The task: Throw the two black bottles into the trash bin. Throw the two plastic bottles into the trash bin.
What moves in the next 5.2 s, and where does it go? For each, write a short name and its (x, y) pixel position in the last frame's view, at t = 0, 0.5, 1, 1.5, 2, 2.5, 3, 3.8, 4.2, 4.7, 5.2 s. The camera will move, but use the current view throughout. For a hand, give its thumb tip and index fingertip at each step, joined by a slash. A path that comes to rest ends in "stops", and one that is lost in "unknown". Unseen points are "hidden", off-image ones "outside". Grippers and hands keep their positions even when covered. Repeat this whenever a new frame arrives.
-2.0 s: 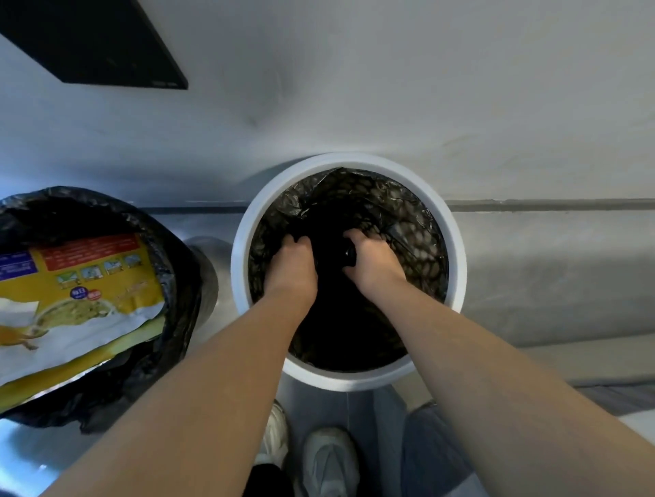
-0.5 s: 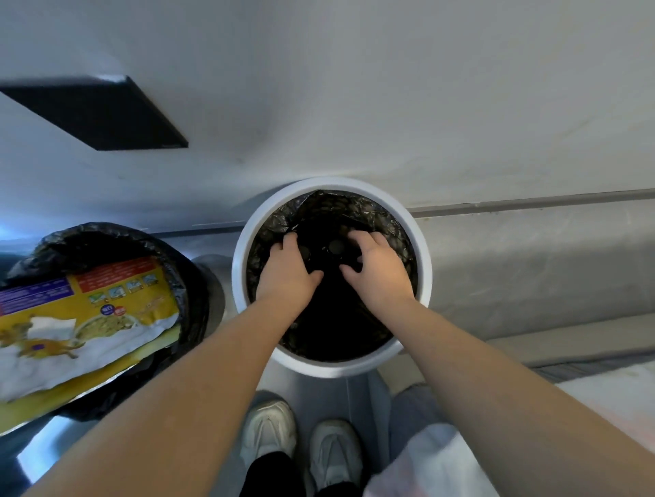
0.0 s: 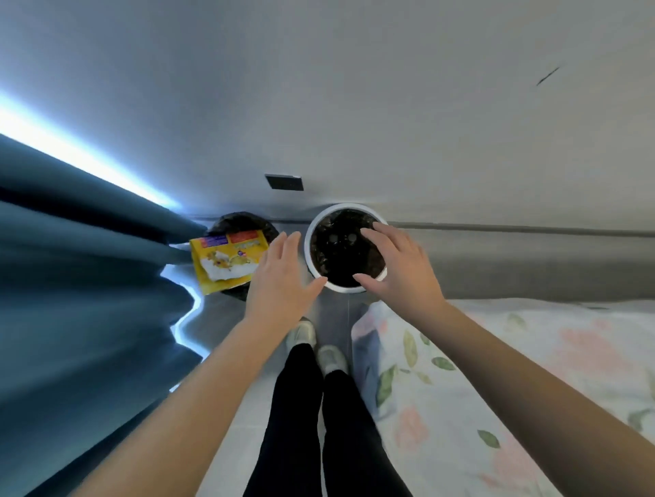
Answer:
left hand: (324, 274)/(295, 229) outside outside outside unknown
right hand: (357, 275)/(365, 230) (240, 485)/(201, 389) outside outside unknown

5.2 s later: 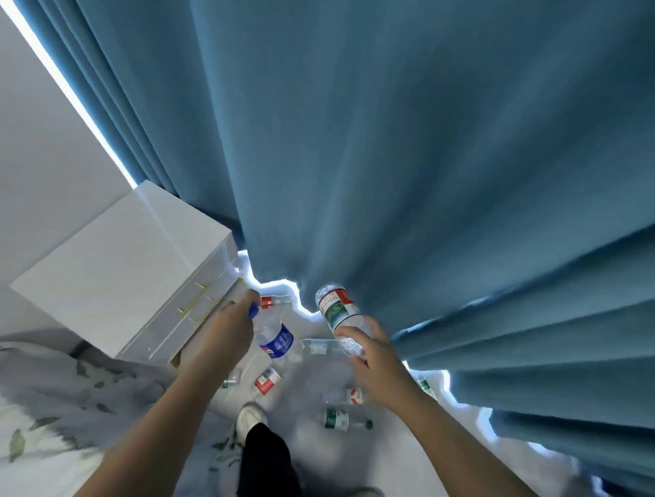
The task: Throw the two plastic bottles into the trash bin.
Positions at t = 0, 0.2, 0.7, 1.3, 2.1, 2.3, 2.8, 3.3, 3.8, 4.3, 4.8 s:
clear bottle with dark blue label and cap: (273, 336) (352, 351) (613, 483) outside outside outside outside outside outside outside outside
clear bottle with red label and red cap: (341, 315) (421, 345) outside outside outside outside outside outside outside outside outside
left hand: (239, 317)/(254, 305) (338, 337)/(339, 330) (606, 467)/(600, 451) outside outside outside outside outside outside outside outside
right hand: (356, 357)/(330, 337) (434, 392)/(413, 361) outside outside outside outside outside outside outside outside outside

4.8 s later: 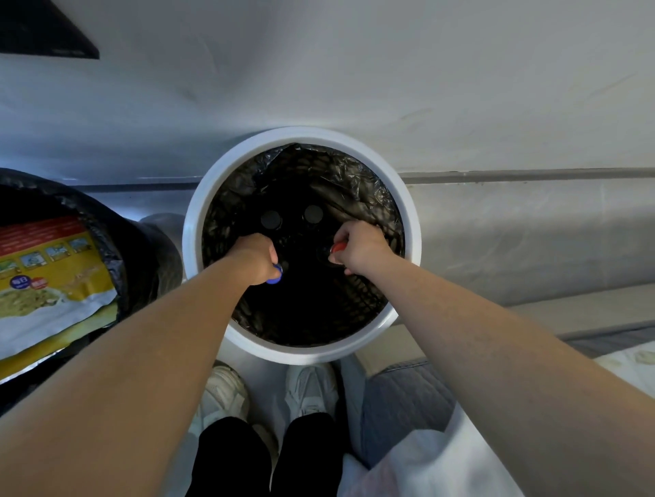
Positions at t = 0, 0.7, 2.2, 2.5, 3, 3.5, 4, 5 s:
clear bottle with dark blue label and cap: (277, 271) (266, 258) stops
clear bottle with red label and red cap: (330, 252) (343, 249) stops
left hand: (273, 268)/(275, 260) (280, 259)/(259, 225) unknown
right hand: (332, 259)/(332, 244) (325, 262)/(342, 221) unknown

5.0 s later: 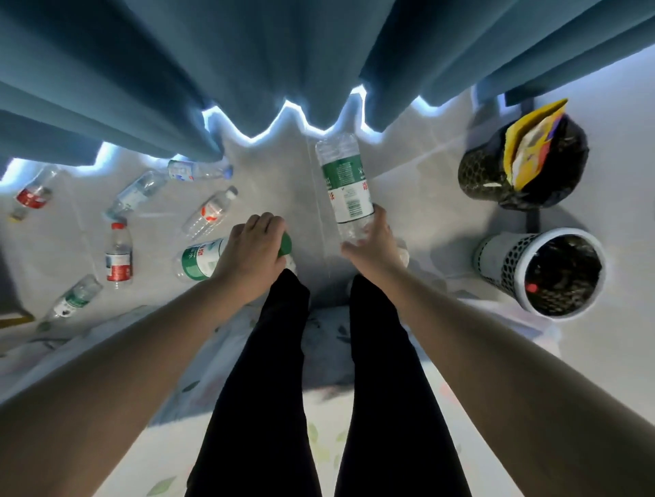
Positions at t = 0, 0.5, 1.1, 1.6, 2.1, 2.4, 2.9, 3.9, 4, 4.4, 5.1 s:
clear bottle with green label and green cap: (213, 258) (427, 240) (606, 239) (636, 246) (575, 270) (541, 271) (522, 269) (527, 268) (527, 268) (527, 268) hidden
clear bottle with green label and green cap: (347, 191) (518, 219) (598, 282) (555, 274) (545, 277) (550, 276) (541, 273) (593, 284) (593, 284) hidden hidden
left hand: (276, 255)/(276, 238) (482, 253)/(481, 238) (615, 246)/(618, 231) (633, 246)/(644, 237) (574, 273)/(583, 269) (539, 268)/(544, 269) (518, 268)/(523, 265) (562, 277)/(585, 259) (591, 283)/(615, 258) outside outside
right hand: (345, 243)/(364, 205) (500, 264)/(519, 248) (588, 295)/(590, 302) (562, 280)/(557, 282) (543, 281)/(549, 284) (545, 281)/(554, 283) (533, 277)/(544, 276) (575, 289)/(589, 295) (592, 296)/(611, 300) outside outside

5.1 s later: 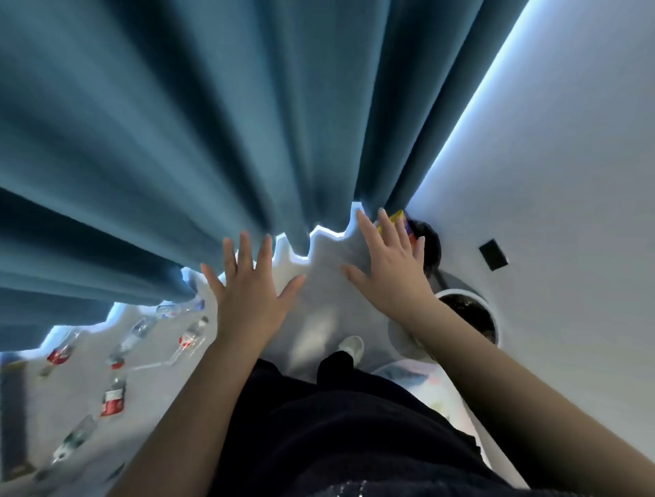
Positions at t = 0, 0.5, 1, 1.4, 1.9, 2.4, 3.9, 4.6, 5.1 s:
clear bottle with orange-white label and white cap: (189, 339) (189, 339) (189, 339) (189, 339) (189, 339) (189, 339) outside outside (122, 228)
clear bottle with mountain label and light blue cap: (178, 308) (178, 308) (178, 308) (178, 308) (178, 308) (178, 308) outside outside (210, 212)
left hand: (300, 273)/(265, 235) (102, 322)/(64, 293) outside outside (65, 373)/(39, 366) (162, 359)/(145, 346) outside outside (130, 278)/(94, 254)
right hand: (342, 260)/(361, 209) (148, 289)/(159, 232) outside outside (80, 333)/(64, 306) (161, 332)/(155, 313) outside outside (185, 233)/(216, 187)

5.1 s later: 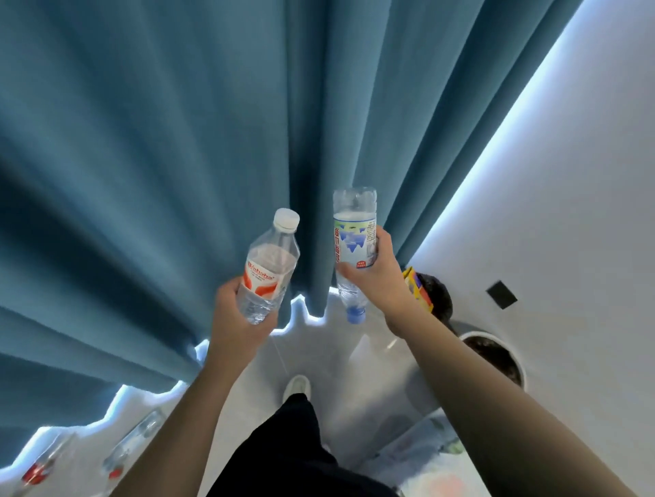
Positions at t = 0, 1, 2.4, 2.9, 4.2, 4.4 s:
clear bottle with orange-white label and white cap: (267, 271) (487, 249) (466, 337) (478, 338) (480, 360) (487, 354)
clear bottle with mountain label and light blue cap: (355, 250) (558, 280) (477, 385) stops
left hand: (282, 311)/(260, 289) (477, 273)/(477, 245) (455, 348)/(461, 334) (467, 345)/(472, 332) (458, 348)/(469, 340) (462, 346)/(473, 333)
right hand: (337, 267)/(360, 231) (545, 280)/(571, 267) (483, 392)/(488, 395) (497, 375)/(499, 376) (481, 355)/(502, 367) (487, 356)/(509, 364)

